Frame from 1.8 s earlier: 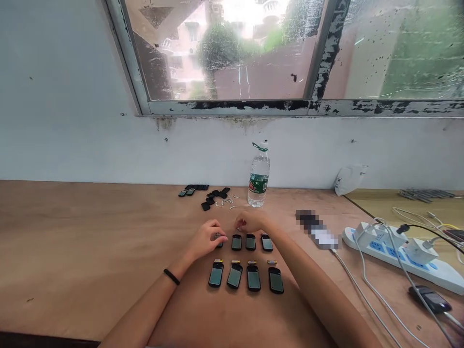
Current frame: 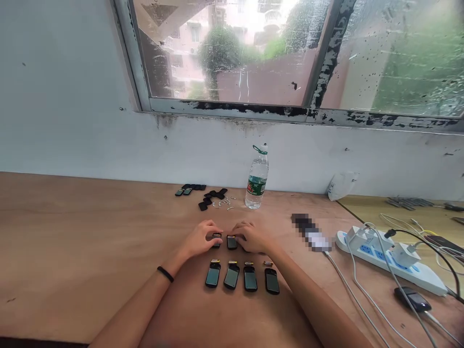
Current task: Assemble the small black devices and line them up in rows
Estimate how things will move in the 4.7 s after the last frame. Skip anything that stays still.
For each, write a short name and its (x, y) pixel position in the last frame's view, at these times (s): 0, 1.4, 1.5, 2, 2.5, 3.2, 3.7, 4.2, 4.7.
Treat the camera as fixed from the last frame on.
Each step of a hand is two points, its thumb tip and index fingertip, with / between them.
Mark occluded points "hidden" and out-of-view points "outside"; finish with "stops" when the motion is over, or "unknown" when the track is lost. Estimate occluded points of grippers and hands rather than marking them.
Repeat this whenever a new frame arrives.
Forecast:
left hand: (222, 240)/(224, 234) (246, 246)/(247, 245) (245, 247)/(247, 246) (247, 246)/(247, 245) (246, 245)/(246, 246) (248, 242)/(248, 243) (235, 245)/(237, 235) (252, 246)/(255, 243) (270, 250)/(267, 248)
right hand: (237, 238)/(226, 238) (257, 237)/(251, 236) (257, 238)/(251, 237) (253, 233)/(251, 233) (251, 233)/(253, 241) (255, 239)/(243, 236) (265, 235)/(259, 235) (270, 231)/(264, 233) (278, 237)/(275, 236)

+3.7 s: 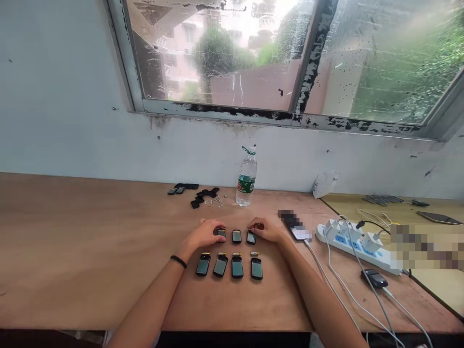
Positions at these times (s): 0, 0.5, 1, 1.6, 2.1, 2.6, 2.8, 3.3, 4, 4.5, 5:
small gold battery: (205, 253) (205, 253) (205, 253) (205, 253) (205, 253) (205, 254) (205, 255) (206, 255) (206, 259) stops
left hand: (224, 239)/(227, 230) (240, 238)/(242, 236) (256, 242)/(253, 241) (254, 240)/(255, 240) (253, 239)/(254, 243) (240, 226)/(241, 227) (212, 250)/(213, 252) (205, 276)/(207, 270) (201, 274)/(202, 275) stops
right hand: (253, 229)/(247, 230) (257, 226)/(252, 227) (265, 231)/(261, 230) (257, 231)/(257, 230) (256, 229)/(258, 237) (258, 230)/(249, 232) (256, 227)/(248, 229) (211, 251)/(202, 260) (215, 254)/(209, 257) (207, 258)/(206, 260) (204, 252)/(214, 263)

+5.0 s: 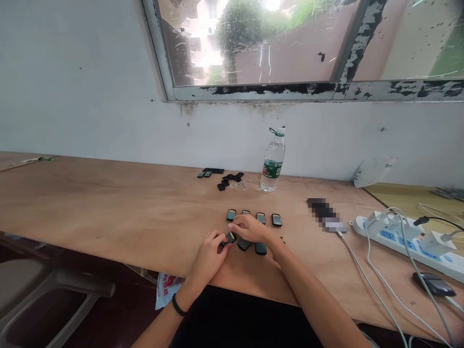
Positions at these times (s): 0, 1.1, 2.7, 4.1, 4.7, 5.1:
left hand: (227, 243)/(228, 246) (228, 243)/(228, 245) (246, 249)/(245, 245) (246, 250)/(244, 245) (245, 250)/(249, 241) (267, 253)/(267, 250)

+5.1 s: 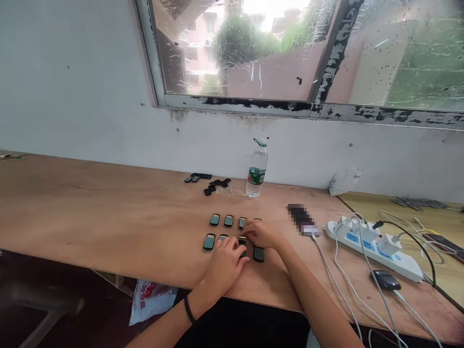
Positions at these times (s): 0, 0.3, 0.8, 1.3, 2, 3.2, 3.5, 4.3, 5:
left hand: (245, 257)/(245, 253) (244, 256)/(243, 254) (240, 252)/(241, 248) (239, 250)/(240, 249) (241, 250)/(240, 250) (241, 253)/(243, 246) (263, 263)/(267, 259) (259, 259)/(264, 263) (259, 257)/(265, 262)
right hand: (248, 234)/(238, 238) (246, 237)/(240, 239) (245, 232)/(239, 231) (241, 237)/(241, 236) (245, 245)/(239, 239) (264, 236)/(255, 238) (263, 239)/(259, 240) (262, 245)/(263, 242) (263, 238)/(264, 247)

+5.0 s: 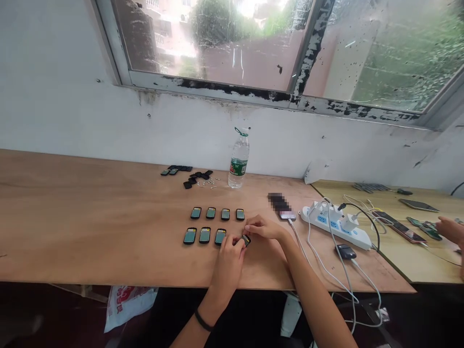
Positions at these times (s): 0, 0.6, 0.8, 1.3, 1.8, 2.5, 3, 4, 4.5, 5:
small black device with screen: (245, 240) (242, 240) (242, 241) (241, 240) (240, 239) (241, 238) (241, 239) (237, 245) stops
left hand: (241, 247)/(247, 251) (243, 248)/(247, 251) (246, 251)/(248, 247) (240, 248)/(244, 238) (218, 241)/(225, 241) (200, 244)/(206, 232) (201, 230)/(206, 224) (191, 215)/(193, 213) (189, 216)/(190, 214) (192, 221)/(191, 216)
right hand: (244, 228)/(246, 237) (245, 238)/(242, 237) (247, 235)/(239, 233) (245, 228)/(240, 231) (242, 247)/(238, 232) (240, 234)/(239, 230) (241, 233)/(239, 231) (200, 213)/(198, 210) (199, 216)/(197, 209) (199, 207)/(196, 206)

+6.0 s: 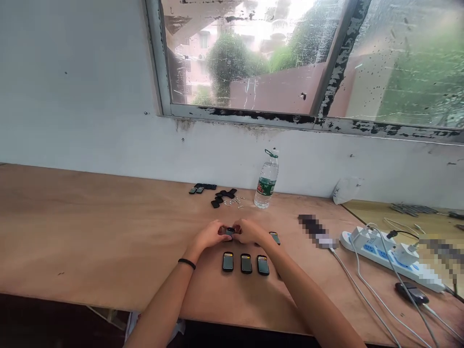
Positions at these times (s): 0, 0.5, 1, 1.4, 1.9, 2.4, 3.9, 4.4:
small black device with screen: (229, 232) (230, 234) (233, 227) (235, 225) (235, 225) (236, 221) (238, 223) (239, 223)
left hand: (231, 238)/(229, 231) (231, 242)/(228, 232) (236, 231)/(237, 228) (235, 226)/(238, 221) (234, 225)/(239, 219) (232, 222)/(238, 224) (235, 223)/(240, 227) (241, 226)/(242, 224)
right hand: (234, 237)/(234, 233) (235, 237)/(232, 232) (236, 227)/(235, 221) (236, 224)/(233, 222) (236, 225)/(236, 222) (240, 221)/(242, 221) (238, 222)/(238, 223) (240, 223)/(242, 219)

